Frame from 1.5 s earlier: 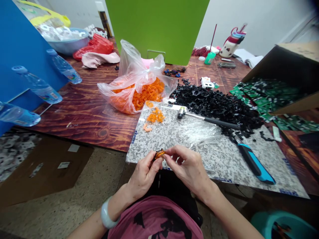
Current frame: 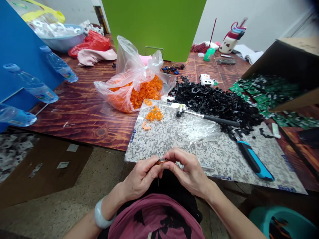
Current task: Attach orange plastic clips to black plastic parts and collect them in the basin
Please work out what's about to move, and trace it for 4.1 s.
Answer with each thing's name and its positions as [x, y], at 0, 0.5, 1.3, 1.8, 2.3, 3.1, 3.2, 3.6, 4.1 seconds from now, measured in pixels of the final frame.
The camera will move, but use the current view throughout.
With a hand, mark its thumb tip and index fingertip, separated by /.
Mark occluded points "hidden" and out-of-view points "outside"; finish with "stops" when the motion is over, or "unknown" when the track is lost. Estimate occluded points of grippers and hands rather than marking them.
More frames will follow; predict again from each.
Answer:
black plastic part: [160, 161] [165, 164] [237, 199] hidden hidden hidden hidden hidden hidden
orange plastic clip: [161, 162] [167, 164] [239, 199] hidden hidden hidden hidden hidden hidden
black plastic part: hidden hidden hidden hidden [277, 131] [174, 156] [172, 156] [168, 153] [170, 154]
thin metal rod: [159, 182] [162, 181] hidden hidden [176, 181] [170, 178] [169, 179] [161, 180] hidden
small metal pin: hidden hidden hidden hidden hidden hidden [190, 147] [192, 145] [169, 160]
left hand: [160, 166]/[161, 177] [162, 167]/[169, 162] [192, 186]/[195, 177] unknown
right hand: [165, 163]/[165, 164] [170, 169]/[168, 163] [246, 203]/[243, 206] [286, 147]/[289, 145] [272, 133]/[271, 134] [197, 149]/[194, 147] [193, 148]/[191, 147] [194, 148]/[194, 151] [174, 165]/[173, 170]

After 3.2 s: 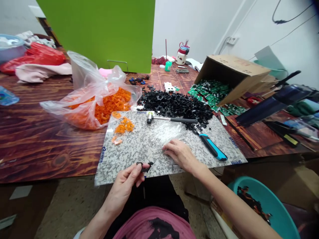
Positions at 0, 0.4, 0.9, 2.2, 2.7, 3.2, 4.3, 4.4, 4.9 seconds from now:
black plastic part: [145, 167] [140, 165] [141, 165] [140, 166] [140, 166] [141, 165] [137, 170] [136, 171] [135, 178]
thin metal rod: [145, 191] [135, 196] hidden hidden hidden hidden [134, 196] [134, 198] [135, 199]
small metal pin: [163, 151] [163, 150] [141, 172] [138, 176] [139, 174] [140, 173] hidden hidden hidden
right hand: [166, 151]/[165, 152] [164, 152]/[166, 155] [145, 175]/[146, 181] [142, 177]/[143, 184] [142, 176]/[143, 182] [143, 176]/[145, 182] [146, 173]/[144, 175] [144, 175]/[144, 178] [141, 187]/[148, 179]

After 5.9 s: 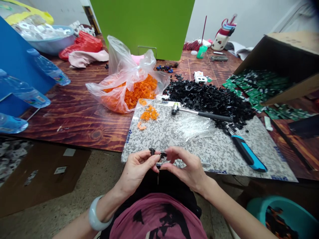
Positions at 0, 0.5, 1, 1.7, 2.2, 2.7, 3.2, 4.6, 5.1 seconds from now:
black plastic part: [158, 154] [160, 161] [160, 162] [161, 161] [161, 159] [158, 152] stops
left hand: [160, 157]/[162, 159] [161, 167]/[161, 177] [162, 165]/[162, 175] [160, 163]/[164, 171] [158, 159]/[164, 160] [157, 155]/[163, 158] [157, 154]/[163, 158] [154, 155]/[162, 156] [156, 154]/[163, 155]
right hand: [164, 166]/[166, 155] [164, 166]/[168, 167] [164, 168]/[168, 167] [166, 164]/[165, 160] [167, 161]/[165, 154] [164, 158]/[163, 153] [161, 161]/[156, 158] stops

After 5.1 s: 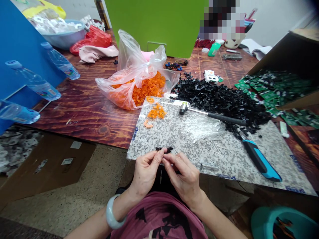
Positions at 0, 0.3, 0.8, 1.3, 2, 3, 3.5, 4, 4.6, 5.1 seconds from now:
black plastic part: [164, 149] [166, 149] [164, 150] [167, 161] [165, 160] [167, 158] [167, 165] [166, 165] [166, 163] [166, 161]
left hand: [163, 153]/[171, 155] [165, 153]/[171, 157] [163, 152]/[167, 156] [166, 162]/[162, 177] [164, 158]/[166, 170] [168, 161]/[165, 171] [168, 171]/[164, 184] [167, 166]/[162, 176] [166, 164]/[165, 170] [168, 162]/[169, 162]
right hand: [167, 161]/[163, 158] [168, 161]/[163, 158] [170, 160]/[167, 160] [174, 166]/[173, 166] [172, 165]/[174, 164] [174, 164]/[172, 161] [171, 174]/[173, 176] [171, 173]/[172, 167] [172, 169]/[170, 167] [174, 166]/[172, 166]

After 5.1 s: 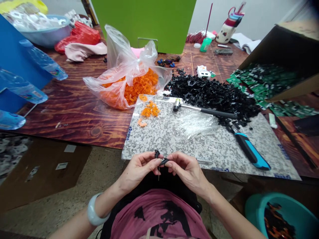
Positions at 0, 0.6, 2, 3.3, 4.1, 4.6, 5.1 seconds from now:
black plastic part: [160, 159] [162, 150] [164, 158] [160, 150] [145, 149] [142, 148] [150, 152]
orange plastic clip: [142, 123] [142, 123] [142, 123] [142, 123] [141, 123] [148, 125] [153, 136]
thin metal rod: [159, 177] [158, 178] [160, 177] [159, 177] [151, 181] [149, 180] [152, 179]
left hand: [162, 160]/[164, 160] [163, 158]/[166, 160] [165, 160]/[164, 172] [156, 142]/[164, 155] [142, 150]/[147, 155] [139, 150]/[145, 154] [149, 156]/[155, 163]
right hand: [168, 163]/[167, 163] [164, 163]/[166, 163] [166, 154]/[168, 161] [164, 147]/[165, 155] [145, 122]/[143, 122] [150, 127]/[149, 128] [154, 152]/[155, 156]

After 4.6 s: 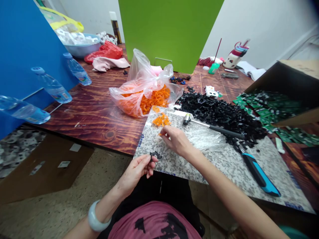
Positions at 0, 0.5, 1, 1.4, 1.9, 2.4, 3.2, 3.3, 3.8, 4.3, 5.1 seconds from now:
black plastic part: [156, 155] [163, 161] [162, 157] [161, 154] [164, 156] [163, 158] [166, 164] [166, 165] [167, 167] [171, 169] outside
orange plastic clip: [161, 135] [168, 145] [168, 145] [172, 144] [167, 156] [167, 158] [169, 166] [169, 167] [169, 167] [174, 170] outside
thin metal rod: [160, 188] [165, 186] [166, 189] [165, 188] [166, 187] [166, 187] [166, 187] [166, 187] [167, 186] [168, 186] hidden
left hand: [153, 157]/[157, 161] [164, 163]/[167, 172] [160, 157]/[162, 166] [156, 156]/[162, 164] [164, 161]/[167, 168] [165, 164]/[168, 171] [165, 171]/[167, 181] [167, 172]/[167, 181] [166, 171]/[167, 180] [168, 172]/[170, 176] [182, 185]/[185, 179]
right hand: [163, 137]/[161, 137] [168, 161]/[167, 165] [169, 141]/[168, 142] [174, 145]/[173, 146] [172, 158]/[170, 157] [171, 158]/[169, 157] [172, 166]/[168, 163] [172, 167]/[168, 164] [172, 168]/[170, 169] [175, 175]/[173, 167] outside

